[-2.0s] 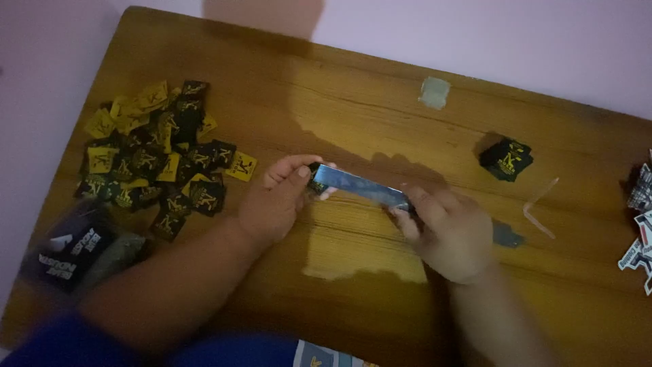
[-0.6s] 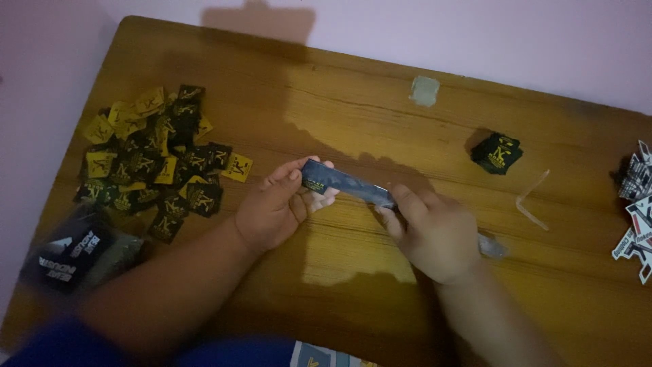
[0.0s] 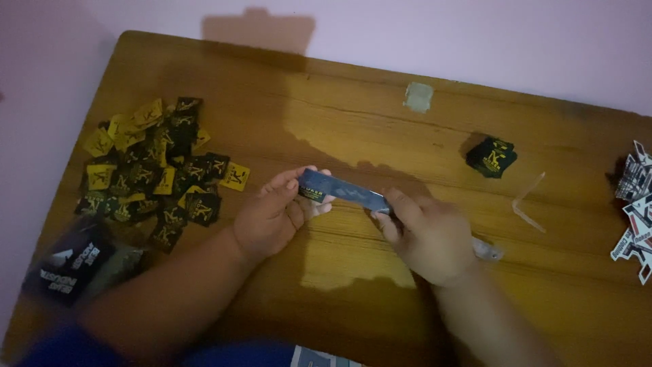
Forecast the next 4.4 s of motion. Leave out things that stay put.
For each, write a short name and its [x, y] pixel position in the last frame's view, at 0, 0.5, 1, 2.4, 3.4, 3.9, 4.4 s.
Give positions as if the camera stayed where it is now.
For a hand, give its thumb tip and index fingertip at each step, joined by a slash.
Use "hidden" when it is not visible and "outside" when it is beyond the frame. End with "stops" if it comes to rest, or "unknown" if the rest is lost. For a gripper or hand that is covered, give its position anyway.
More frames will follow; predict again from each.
black label with yellow logo: [315, 190] [314, 189] [315, 191] [315, 188] [320, 197] [296, 165] [309, 185]
left hand: [297, 180]/[315, 165] [297, 180]/[305, 172] [302, 184]/[303, 175] [301, 181]/[308, 171] [308, 184]/[314, 177] [282, 162]/[284, 165] [292, 171]/[299, 169]

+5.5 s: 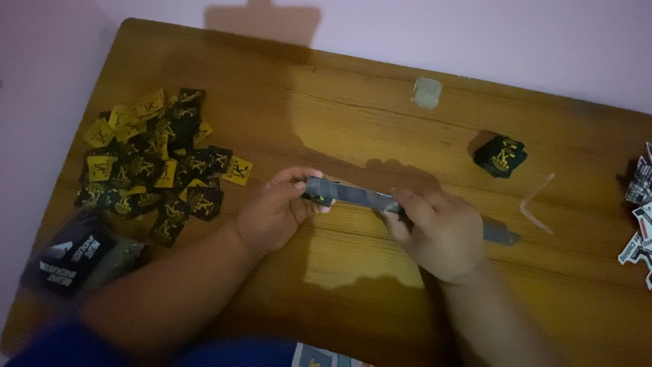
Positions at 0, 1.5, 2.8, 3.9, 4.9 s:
metal ruler: [411, 211] [412, 211] [413, 212] [401, 223] [394, 228]
black label with yellow logo: [318, 193] [312, 193] [315, 192] [310, 188] [306, 186]
left hand: [305, 187]/[318, 175] [302, 177]/[290, 162] [303, 186]/[292, 165] [303, 180]/[282, 162] [304, 169]/[290, 157]
right hand: [389, 211]/[394, 190] [388, 211]/[392, 188] [386, 208]/[391, 187] [374, 224]/[386, 200] [374, 236]/[377, 214]

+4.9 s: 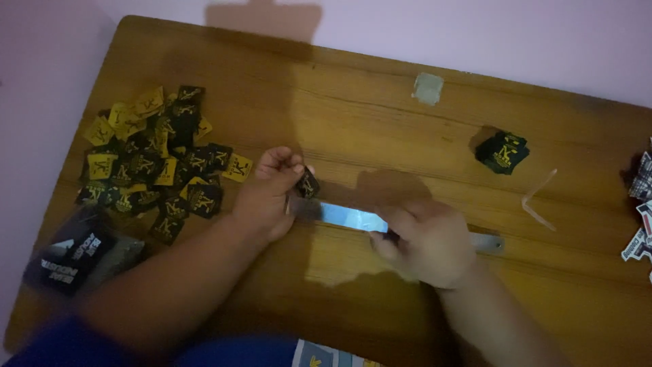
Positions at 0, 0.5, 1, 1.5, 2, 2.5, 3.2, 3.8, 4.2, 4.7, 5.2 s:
metal ruler: [395, 225] [415, 209] [411, 216] [412, 207] [414, 210] [411, 208] [418, 209] [418, 208] [418, 208] [418, 208] [425, 207]
black label with yellow logo: [307, 183] [311, 202] [310, 180] [321, 200] [310, 177] [322, 188] [326, 189] [325, 190] [325, 191] [322, 192] [328, 209]
left hand: [305, 166]/[291, 154] [312, 201]/[308, 172] [301, 178]/[286, 160] [322, 197]/[314, 162] [304, 176]/[297, 154] [318, 181]/[313, 166] [314, 177]/[317, 170] [318, 182]/[319, 174] [318, 184]/[316, 175] [318, 185]/[315, 177] [319, 207]/[311, 199]
right hand: [375, 233]/[378, 211] [390, 209]/[402, 195] [382, 217]/[394, 197] [391, 208]/[400, 189] [388, 208]/[400, 185] [389, 214]/[402, 188] [393, 208]/[400, 189] [393, 207]/[400, 191] [395, 209]/[401, 191] [395, 206]/[401, 189] [370, 220]/[376, 209]

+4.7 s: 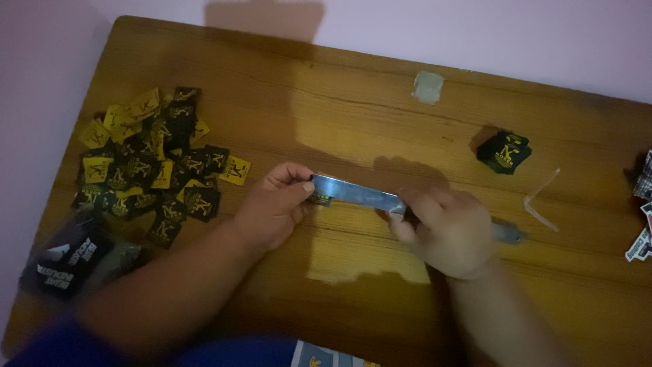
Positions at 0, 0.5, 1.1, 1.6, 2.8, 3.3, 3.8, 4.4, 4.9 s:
metal ruler: [418, 209] [425, 209] [422, 207] [422, 207] [421, 213] [426, 226] [415, 238] [383, 273] [385, 302]
black label with yellow logo: [320, 194] [327, 211] [436, 170] [518, 151] [501, 158] stops
left hand: [316, 187]/[312, 179] [317, 208]/[309, 201] [341, 225]/[345, 219] [312, 212]/[316, 186] [323, 195]/[313, 197] [318, 191]/[324, 188] [299, 195]/[308, 187] [293, 178]/[306, 167] [291, 187]/[295, 176]
right hand: [394, 208]/[400, 191] [368, 223]/[374, 211] [444, 188]/[449, 174] [529, 157]/[539, 145] [416, 225]/[408, 191] [410, 232]/[416, 203] [398, 241]/[407, 226] [378, 297]/[381, 271] [360, 314]/[368, 285]

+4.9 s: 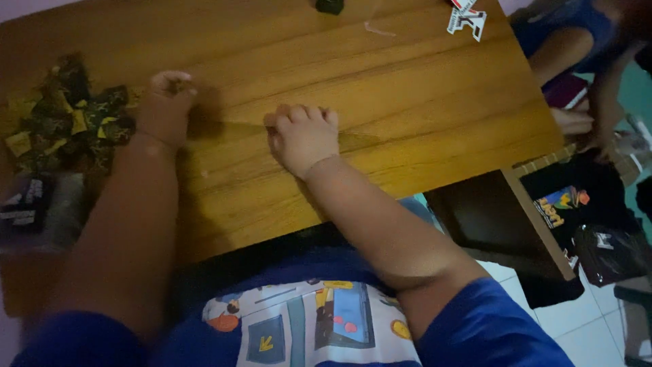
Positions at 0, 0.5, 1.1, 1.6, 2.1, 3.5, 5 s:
metal ruler: [295, 131] [278, 126] [277, 124] [272, 124] [276, 146] [327, 127] [299, 62]
yellow label with black logo: hidden hidden [158, 99] [170, 95] [173, 88] [193, 148] [234, 83]
left hand: [191, 92]/[190, 82] [176, 98]/[164, 95] [148, 83]/[152, 88] [164, 95]/[165, 79] [176, 93]/[175, 86] [191, 145]/[188, 143] [224, 84]/[230, 87]
right hand: [272, 136]/[277, 125] [271, 131]/[273, 123] [265, 132]/[265, 115] [263, 140]/[263, 125] [262, 149]/[261, 141] [319, 141]/[328, 129] [274, 73]/[275, 47]

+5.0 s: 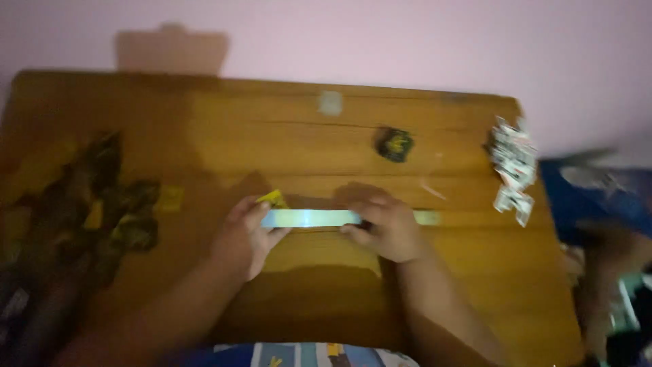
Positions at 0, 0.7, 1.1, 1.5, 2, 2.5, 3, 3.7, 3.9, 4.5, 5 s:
metal ruler: [351, 217] [354, 197] [350, 195] stops
left hand: [263, 205]/[267, 203] [261, 196]/[261, 193] [265, 199]/[266, 194] [263, 203]/[265, 200] [265, 204]/[268, 196] [266, 205]/[271, 193] [267, 206]/[272, 193] [262, 204]/[257, 198] [259, 199]/[250, 196] [266, 202]/[254, 198] [268, 207]/[257, 201]
right hand: [326, 227]/[332, 203] [342, 204]/[345, 183] [343, 202]/[345, 182] [338, 203]/[338, 183] stops

